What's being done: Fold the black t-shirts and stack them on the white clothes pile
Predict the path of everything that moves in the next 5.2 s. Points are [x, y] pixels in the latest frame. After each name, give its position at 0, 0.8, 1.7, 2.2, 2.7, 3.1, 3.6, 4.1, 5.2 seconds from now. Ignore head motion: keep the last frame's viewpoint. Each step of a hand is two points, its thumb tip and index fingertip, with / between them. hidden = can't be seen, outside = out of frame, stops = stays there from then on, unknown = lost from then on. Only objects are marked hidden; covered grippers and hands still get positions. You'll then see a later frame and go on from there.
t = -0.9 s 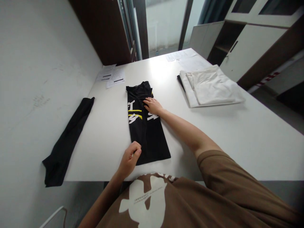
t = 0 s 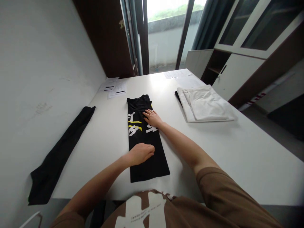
black t-shirt with white and yellow print: [144, 133] [144, 133] [140, 124] [141, 146] [142, 136] [142, 134] [140, 133] [134, 133] [134, 133]
left hand: [153, 153]/[152, 155] [129, 152]/[141, 144] [136, 149]/[138, 148] [131, 140]/[137, 142] [130, 114]/[134, 116] [130, 112]/[131, 115] [149, 131]/[149, 126] [151, 148]/[152, 137] [133, 122]/[131, 116]
right hand: [144, 118]/[143, 113] [161, 136]/[154, 131] [148, 141]/[145, 142] [149, 130]/[147, 134] [144, 109]/[143, 114] [144, 111]/[146, 113] [146, 110]/[146, 109] [148, 128]/[144, 123] [138, 148]/[132, 140]

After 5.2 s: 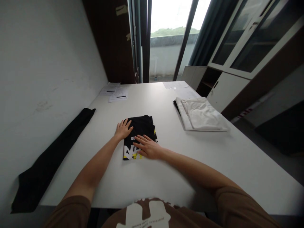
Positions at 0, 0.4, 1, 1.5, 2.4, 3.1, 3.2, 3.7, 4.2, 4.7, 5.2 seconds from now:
left hand: [132, 127]/[131, 121] [132, 129]/[132, 124] [145, 149]/[149, 140] [147, 157]/[154, 150] [149, 161]/[152, 156] [154, 177]/[161, 161] [154, 176]/[161, 161] [137, 139]/[138, 131] [131, 134]/[130, 127] [136, 139]/[137, 130] [138, 141]/[139, 132]
right hand: [138, 153]/[132, 145] [140, 142]/[136, 136] [146, 125]/[145, 119] [146, 124]/[146, 119] [144, 129]/[141, 123] [139, 134]/[135, 128] [141, 130]/[139, 124] [143, 128]/[142, 122] [144, 127]/[143, 121] stops

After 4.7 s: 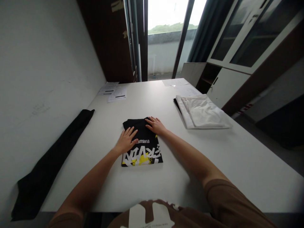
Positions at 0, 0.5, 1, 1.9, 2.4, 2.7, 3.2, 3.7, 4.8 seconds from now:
left hand: [137, 139]/[138, 130] [139, 141]/[140, 132] [152, 165]/[160, 158] [146, 150]/[149, 140] [128, 131]/[125, 124] [131, 134]/[130, 126] [132, 134]/[129, 126] [141, 141]/[139, 131] [157, 175]/[164, 162]

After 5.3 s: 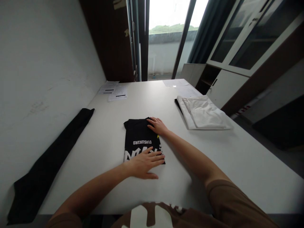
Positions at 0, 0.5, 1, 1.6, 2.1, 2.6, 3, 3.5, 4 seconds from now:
left hand: [160, 179]/[167, 162] [159, 176]/[165, 164] [156, 165]/[157, 164] [155, 162]/[150, 163] [127, 130]/[129, 129] [129, 132]/[128, 125] [132, 135]/[131, 127] [133, 133]/[128, 124] [134, 136]/[132, 131]

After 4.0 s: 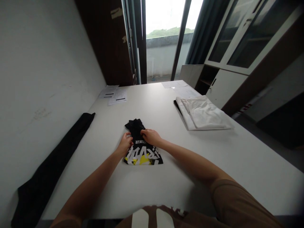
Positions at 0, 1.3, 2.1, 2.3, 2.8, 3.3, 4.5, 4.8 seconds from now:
black t-shirt with white and yellow print: [140, 144] [143, 144] [155, 130] [177, 115] [200, 109] [195, 110] [206, 111] [206, 111]
left hand: [134, 139]/[131, 134] [126, 132]/[128, 131] [134, 134]/[137, 133] [135, 135]/[138, 135] [137, 136]/[139, 137] stops
right hand: [144, 136]/[141, 135] [141, 135]/[143, 136] [151, 118]/[150, 122] [170, 108]/[165, 113] [202, 100]/[204, 103] [209, 107]/[204, 105] [207, 112]/[209, 107] [200, 124]/[199, 117]

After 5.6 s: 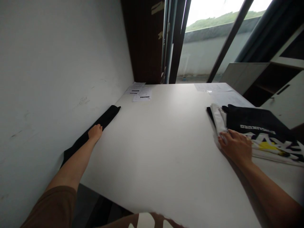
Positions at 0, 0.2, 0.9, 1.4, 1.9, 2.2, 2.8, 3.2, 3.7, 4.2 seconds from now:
black t-shirt with gray logo: [90, 136] [97, 141] [147, 163] [166, 163] [168, 165] [167, 163] [164, 163] [160, 164] [159, 164] [154, 157]
left hand: [103, 128]/[102, 130] [112, 126]/[111, 130] [162, 130]/[161, 126] [164, 119]/[166, 118] [166, 127]/[171, 125] [167, 129]/[166, 119] [164, 126]/[164, 123] [160, 121]/[160, 125] [154, 117]/[154, 119] [129, 116]/[129, 115]
right hand: [221, 138]/[220, 134] [214, 139]/[212, 136] [167, 123]/[168, 127] [169, 122]/[165, 120] [168, 123]/[167, 119] [174, 119]/[168, 119] [170, 120]/[166, 118] [166, 124]/[163, 120] [165, 127]/[164, 120] [163, 129]/[162, 124]

